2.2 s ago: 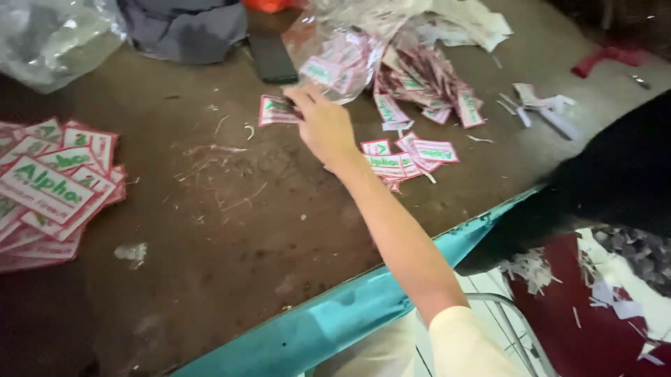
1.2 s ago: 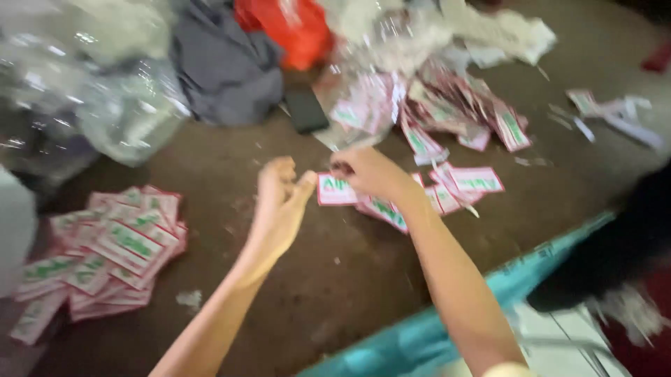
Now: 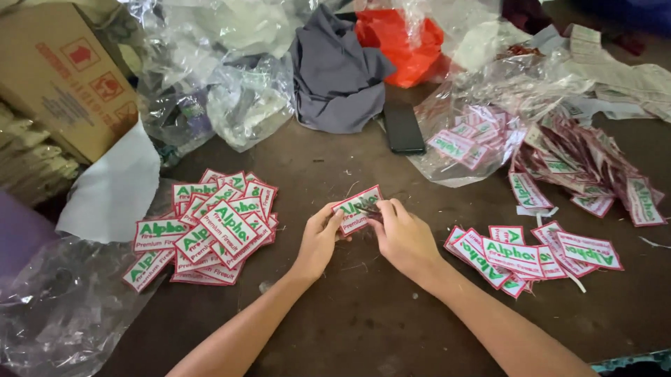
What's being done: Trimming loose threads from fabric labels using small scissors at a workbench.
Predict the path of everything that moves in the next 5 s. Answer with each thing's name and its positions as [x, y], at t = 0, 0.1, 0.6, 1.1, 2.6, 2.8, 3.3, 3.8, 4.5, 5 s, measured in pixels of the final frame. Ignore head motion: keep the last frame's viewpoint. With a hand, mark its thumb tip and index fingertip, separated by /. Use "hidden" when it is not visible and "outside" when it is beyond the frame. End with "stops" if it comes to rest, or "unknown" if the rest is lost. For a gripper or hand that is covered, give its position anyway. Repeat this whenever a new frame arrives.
white Alpha fabric label with red border: [359, 209] [358, 208] [361, 217] [357, 209] [355, 223] [357, 230] [355, 230] [357, 226] [361, 203] [363, 203]
small yellow-handled thread snips: [372, 214] [373, 212] [377, 202] [388, 200] [376, 215] [373, 218] [374, 221] [380, 217] [384, 246] [369, 220]
left hand: [341, 211]/[351, 202] [340, 210]/[350, 201] [345, 213]/[355, 207] [336, 209]/[348, 203] [347, 216]/[350, 210] [350, 220]/[355, 217] [346, 216]/[353, 218] [346, 216]/[352, 209] [340, 211]/[351, 206] [339, 210]/[348, 213]
right hand: [371, 221]/[380, 207] [371, 221]/[381, 207] [375, 211]/[385, 201] [386, 209]/[397, 197] [373, 221]/[381, 216] [371, 225]/[379, 216] [378, 227]/[379, 220] [389, 222]/[385, 219] [367, 241]/[372, 240] [371, 230]/[376, 222]

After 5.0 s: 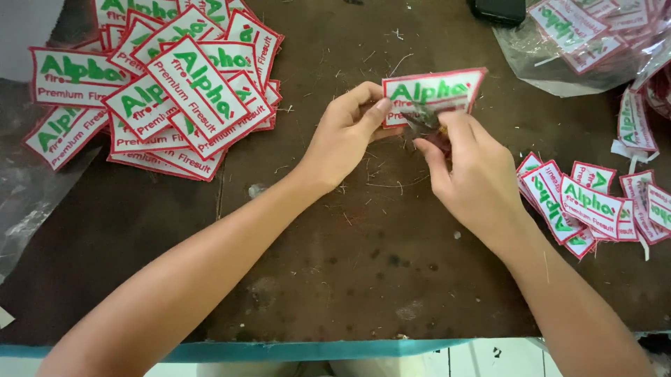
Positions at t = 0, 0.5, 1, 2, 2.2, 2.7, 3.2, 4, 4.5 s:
left hand: [388, 101]/[400, 108] [398, 103]/[419, 111] [400, 106]/[419, 121] [402, 103]/[403, 112] [399, 103]/[403, 109] [395, 101]/[400, 96] [394, 100]/[399, 93] stops
right hand: [426, 143]/[438, 132] [426, 143]/[443, 133] [434, 136]/[446, 141] [426, 141]/[438, 144] [430, 137]/[440, 146] [423, 141]/[436, 135] [426, 138]/[438, 135] [424, 135]/[446, 129] [422, 134]/[444, 128]

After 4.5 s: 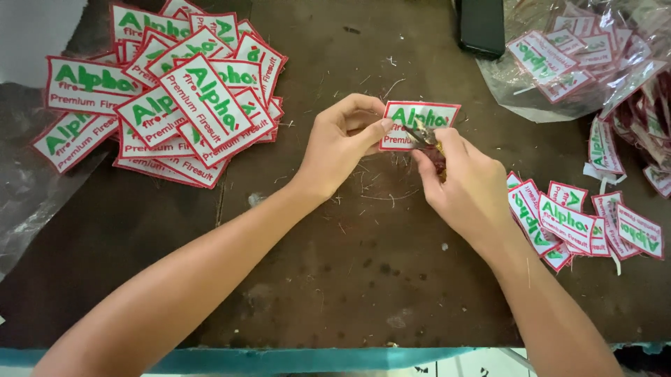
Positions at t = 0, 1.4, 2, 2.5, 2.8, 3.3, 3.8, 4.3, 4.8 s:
white Alpha fabric label with red border: [418, 126] [418, 123] [417, 120] [416, 110] [410, 110] [417, 117] [408, 110] [399, 100] [391, 102]
small yellow-handled thread snips: [429, 142] [429, 138] [426, 148] [420, 140] [416, 143] [423, 164] [430, 144] [430, 131] [428, 134]
left hand: [391, 123]/[390, 110] [388, 128]/[382, 116] [390, 130]/[382, 119] [397, 135]/[388, 117] [395, 135]/[387, 115] [395, 141]/[397, 117] [385, 133]/[389, 113] [377, 123]/[379, 101] [383, 125]/[381, 94]
right hand: [412, 151]/[432, 146] [427, 151]/[441, 148] [413, 159]/[434, 158] [421, 153]/[427, 150] [411, 155]/[426, 150] [399, 165]/[415, 133] [410, 154]/[428, 135] [414, 147]/[433, 129] [416, 146]/[432, 131]

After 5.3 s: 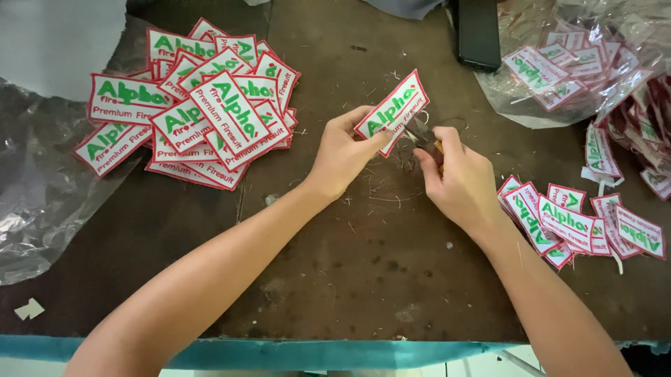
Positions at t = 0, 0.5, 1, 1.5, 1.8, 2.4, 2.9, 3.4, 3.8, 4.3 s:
white Alpha fabric label with red border: [393, 112] [391, 115] [394, 117] [399, 123] [398, 120] [403, 123] [416, 133] stops
left hand: [392, 135]/[390, 114] [396, 138]/[392, 120] [398, 138]/[394, 127] [405, 146]/[401, 136] [402, 143]/[396, 131] [395, 143]/[398, 129] [393, 133]/[400, 127] [395, 132]/[406, 135] [392, 127]/[403, 129] [399, 133]/[408, 130]
right hand: [418, 150]/[431, 138] [418, 152]/[432, 136] [418, 151]/[429, 134] [425, 153]/[432, 143] [422, 156]/[433, 146] [428, 153]/[442, 145] [421, 159]/[441, 150] [418, 160]/[439, 150] stops

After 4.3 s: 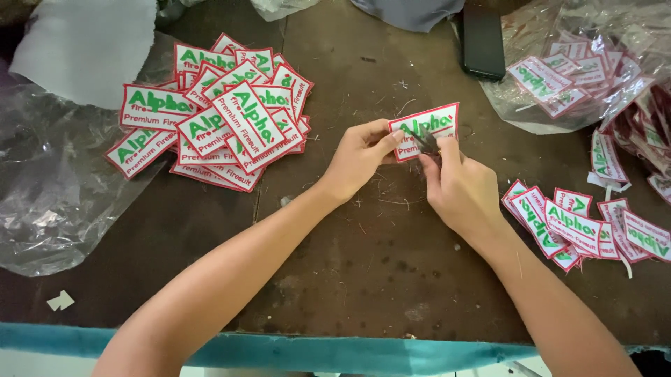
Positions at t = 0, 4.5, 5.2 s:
white Alpha fabric label with red border: [424, 131] [379, 108] [378, 109]
small yellow-handled thread snips: [428, 142] [411, 163] [411, 163]
left hand: [403, 132]/[411, 130] [356, 111]/[348, 123] [353, 111]/[348, 125]
right hand: [422, 157]/[437, 151] [462, 43]/[466, 48] [463, 43]/[470, 50]

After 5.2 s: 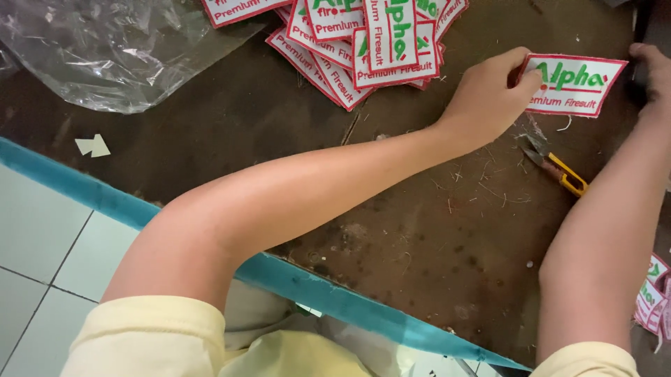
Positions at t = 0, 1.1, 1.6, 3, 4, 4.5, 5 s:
white Alpha fabric label with red border: [570, 85] [571, 81] [580, 80] [601, 117] [611, 115] [606, 116] [584, 120]
small yellow-handled thread snips: [555, 167] [555, 167] [566, 161] [630, 160] [609, 144] [604, 145] [595, 144]
left hand: [532, 73]/[512, 87] [532, 71]/[508, 84] [546, 66]/[536, 87] [579, 110]/[584, 116] [585, 125]/[582, 127] [579, 126]/[580, 123] [569, 128]/[569, 120]
right hand: [630, 43]/[630, 55] [666, 25]/outside [561, 162]/[587, 171] [582, 153]/[604, 152] [565, 151]/[587, 147] [561, 151]/[589, 146] [562, 155]/[572, 153]

